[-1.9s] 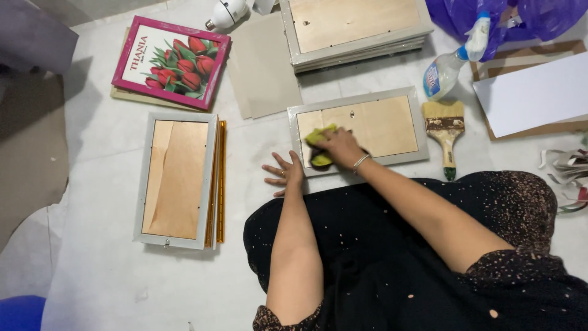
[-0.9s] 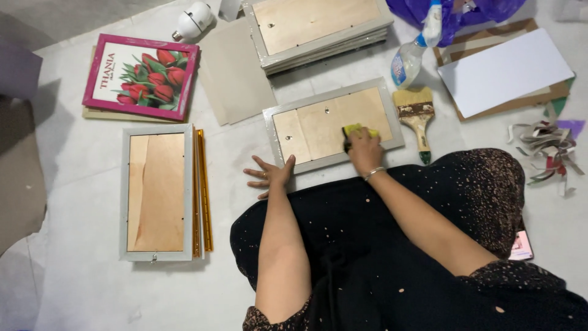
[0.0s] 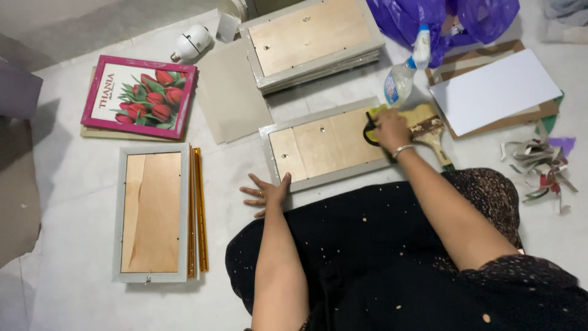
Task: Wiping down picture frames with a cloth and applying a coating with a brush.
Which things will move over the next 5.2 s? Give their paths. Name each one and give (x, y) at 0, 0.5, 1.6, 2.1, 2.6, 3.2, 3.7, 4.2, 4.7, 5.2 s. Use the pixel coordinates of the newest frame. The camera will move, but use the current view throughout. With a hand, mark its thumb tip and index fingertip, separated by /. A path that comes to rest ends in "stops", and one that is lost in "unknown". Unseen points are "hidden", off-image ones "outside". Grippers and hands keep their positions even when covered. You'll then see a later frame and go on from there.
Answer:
yellow and black cloth: (375, 125) (369, 115) (314, 115) (267, 130) (301, 145) (312, 132) (307, 162) (316, 168) (375, 156) (436, 130)
left hand: (288, 171)/(249, 176) (289, 173)/(249, 176) (289, 171)/(251, 175) (289, 171)/(250, 173) (287, 171)/(250, 174) (266, 168)/(251, 176) (267, 169)/(249, 175) (284, 170)/(247, 174) stops
right hand: (381, 128)/(380, 118) (363, 123)/(365, 110) (316, 125)/(308, 118) (274, 134)/(265, 132) (306, 151)/(297, 143) (311, 142)/(308, 131) (308, 167)/(302, 163) (323, 176)/(313, 171) (386, 153)/(376, 146) (441, 127)/(444, 117)

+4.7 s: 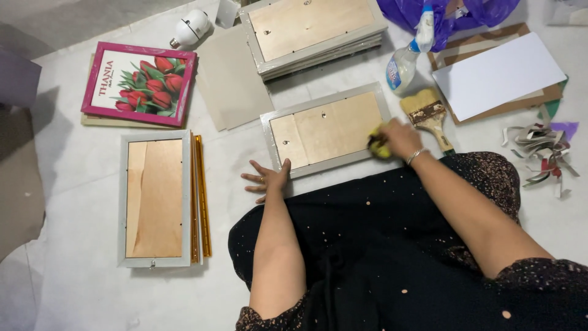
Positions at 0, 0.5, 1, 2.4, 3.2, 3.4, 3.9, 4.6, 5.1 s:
yellow and black cloth: (379, 143) (441, 115) (433, 86) stops
wide wooden paintbrush: (428, 116) (428, 116) (432, 115) (340, 150) (388, 110) (311, 123) (347, 102) (256, 119) (292, 141)
left hand: (287, 158)/(250, 163) (283, 160)/(251, 164) (283, 159)/(250, 164) (266, 174)/(258, 170) (280, 165)/(269, 167) (279, 164)/(271, 167) (276, 164)/(272, 167) (258, 161)/(269, 163) (255, 161)/(267, 162)
right hand: (390, 140)/(380, 133) (446, 112)/(450, 101) (431, 133)/(448, 124) (335, 151)/(339, 145) (386, 94)/(392, 94) (307, 121)/(309, 113) (350, 78)/(355, 84) (266, 106)/(265, 109) (299, 117)/(301, 120)

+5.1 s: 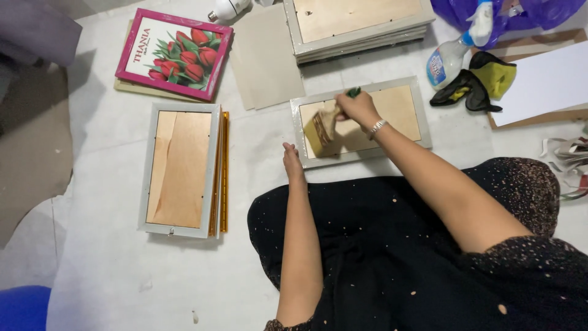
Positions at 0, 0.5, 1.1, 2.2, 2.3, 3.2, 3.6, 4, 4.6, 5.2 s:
wide wooden paintbrush: (327, 125) (348, 100) (424, 103) (351, 135) (397, 123) (466, 120) stops
left hand: (284, 142)/(294, 145) (283, 142)/(294, 145) (287, 142)/(296, 146) (278, 148)/(286, 149) (282, 147)/(288, 148) (320, 160)/(300, 147) (318, 162)/(300, 147) (317, 161)/(298, 151) (322, 161)/(300, 150) (320, 164)/(306, 159)
right hand: (337, 101)/(338, 105) (364, 82)/(363, 87) (431, 92)/(434, 93) (361, 120)/(364, 123) (403, 106)/(406, 111) (458, 151)/(462, 129) (439, 145)/(443, 142) (423, 138)/(430, 129) (420, 142)/(427, 134) (428, 144)/(421, 131)

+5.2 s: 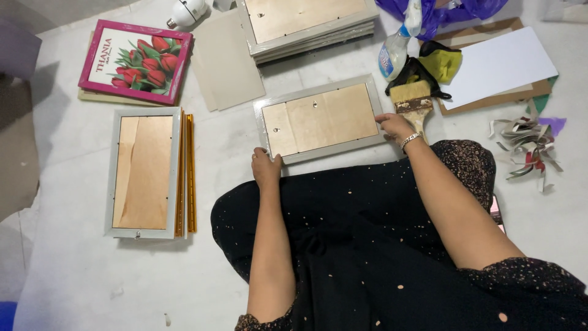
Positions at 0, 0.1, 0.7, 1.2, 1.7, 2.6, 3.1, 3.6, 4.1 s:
left hand: (280, 157)/(265, 153) (280, 157)/(267, 154) (280, 158)/(272, 156) (276, 160)/(271, 154) (279, 160)/(277, 153) (293, 154)/(291, 145) (293, 148)/(293, 149) stops
right hand: (382, 130)/(375, 119) (381, 130)/(375, 119) (381, 127)/(375, 118) (382, 131)/(373, 117) (377, 121)/(376, 115) (365, 120)/(366, 116) stops

